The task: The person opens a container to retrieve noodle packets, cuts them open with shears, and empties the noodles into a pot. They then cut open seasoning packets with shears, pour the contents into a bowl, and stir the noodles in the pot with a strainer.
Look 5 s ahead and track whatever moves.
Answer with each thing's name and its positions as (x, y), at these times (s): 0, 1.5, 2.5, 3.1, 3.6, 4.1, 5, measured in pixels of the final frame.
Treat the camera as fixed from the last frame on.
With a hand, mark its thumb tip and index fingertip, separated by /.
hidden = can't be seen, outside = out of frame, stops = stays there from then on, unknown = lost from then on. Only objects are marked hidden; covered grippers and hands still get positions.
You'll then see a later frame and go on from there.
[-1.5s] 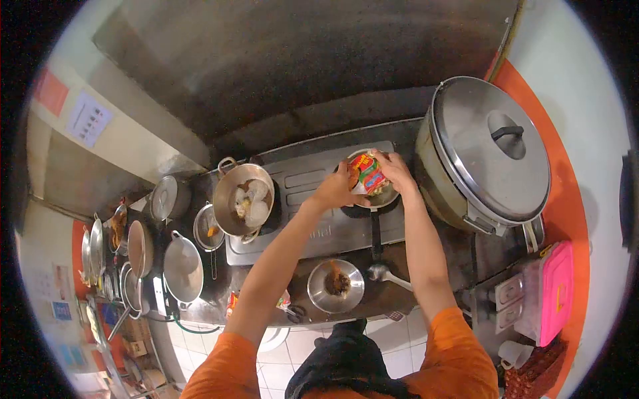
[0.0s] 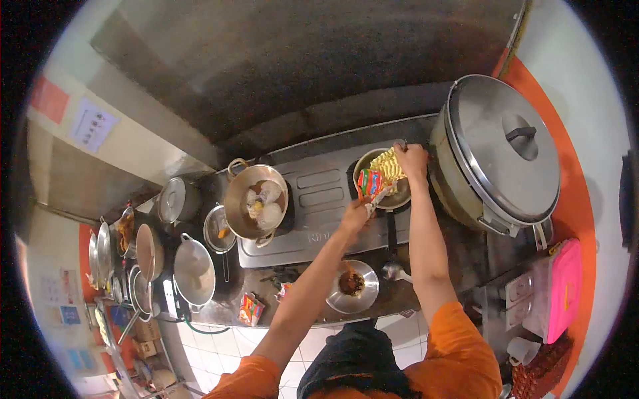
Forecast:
red and white noodle packet: (373, 186) (214, 338) (272, 316) stops
red and white noodle packet: (251, 309) (251, 309) (239, 304) (245, 357) (279, 358) (344, 224) (386, 168)
yellow instant noodle block: (387, 165) (385, 184) stops
left hand: (368, 207)/(374, 200) (220, 346)/(214, 337) (250, 316)/(233, 306) (259, 374)/(224, 345) (284, 361)/(267, 345) (344, 244)/(340, 227) (377, 169)/(366, 165)
right hand: (395, 143)/(404, 155) (327, 245)/(327, 238) (181, 398)/(167, 388) (245, 373)/(241, 344) (287, 366)/(266, 351) (358, 241)/(356, 213) (396, 158)/(402, 161)

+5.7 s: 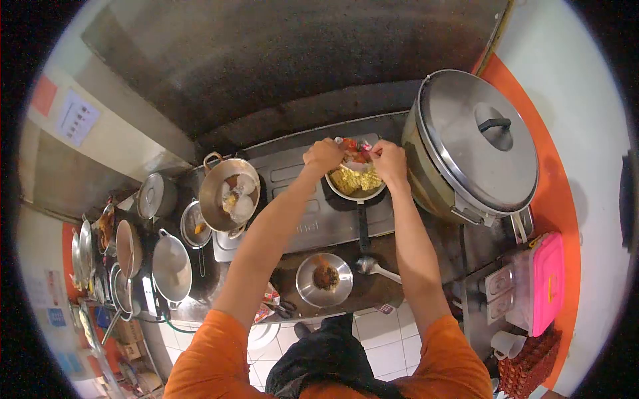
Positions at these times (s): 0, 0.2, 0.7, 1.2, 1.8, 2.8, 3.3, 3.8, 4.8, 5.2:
red and white noodle packet: (249, 312) (249, 312) (249, 312) (249, 312) (249, 312) (249, 312) (249, 312) (249, 312) (272, 393) outside
red and white noodle packet: (355, 152) (355, 148) (327, 173) (261, 297) (208, 355) (209, 374) (205, 380) (223, 396) outside outside
torn-open noodle wrapper: (271, 295) (271, 295) (271, 295) (271, 295) (271, 295) (271, 295) (271, 295) (262, 284) outside outside
yellow instant noodle block: hidden hidden (350, 150) (350, 164) (347, 167) (352, 172) (347, 173) (356, 171) stops
left hand: (343, 148)/(330, 149) (337, 148)/(327, 148) (318, 175)/(315, 191) (261, 310)/(265, 306) (213, 369)/(224, 371) (216, 387)/(227, 385) (216, 391)/(223, 388) outside outside outside
right hand: (373, 154)/(375, 150) (369, 152)/(371, 144) (365, 154)/(370, 144) (354, 174)/(358, 167) (331, 151)/(332, 137) (353, 174)/(350, 171) (334, 182)/(339, 176) (255, 282)/(254, 268) outside outside

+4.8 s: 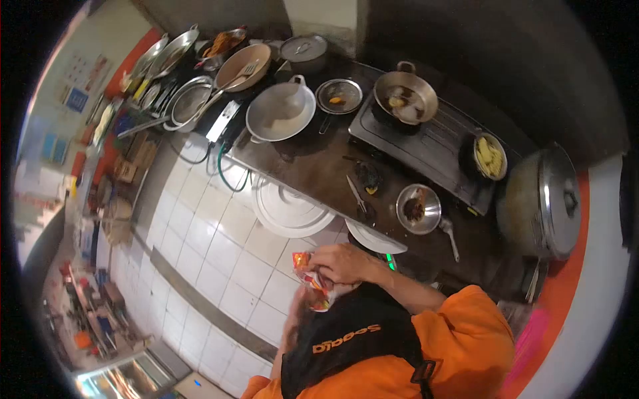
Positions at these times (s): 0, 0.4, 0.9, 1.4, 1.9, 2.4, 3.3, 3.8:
red and white noodle packet: (312, 276) (327, 316) (374, 371) outside hidden hidden hidden hidden
red and white noodle packet: (318, 293) (329, 368) outside outside hidden hidden hidden hidden
torn-open noodle wrapper: (316, 280) (328, 352) outside outside hidden hidden hidden hidden
left hand: (314, 288)/(317, 275) (321, 351)/(327, 350) outside outside (336, 389)/(334, 382) (303, 390)/(302, 384) (262, 343)/(262, 340) (263, 307)/(263, 305)
right hand: (322, 270)/(310, 263) (334, 372)/(344, 343) outside outside outside outside/(358, 398) (375, 284)/(373, 279) (326, 126)/(323, 131)

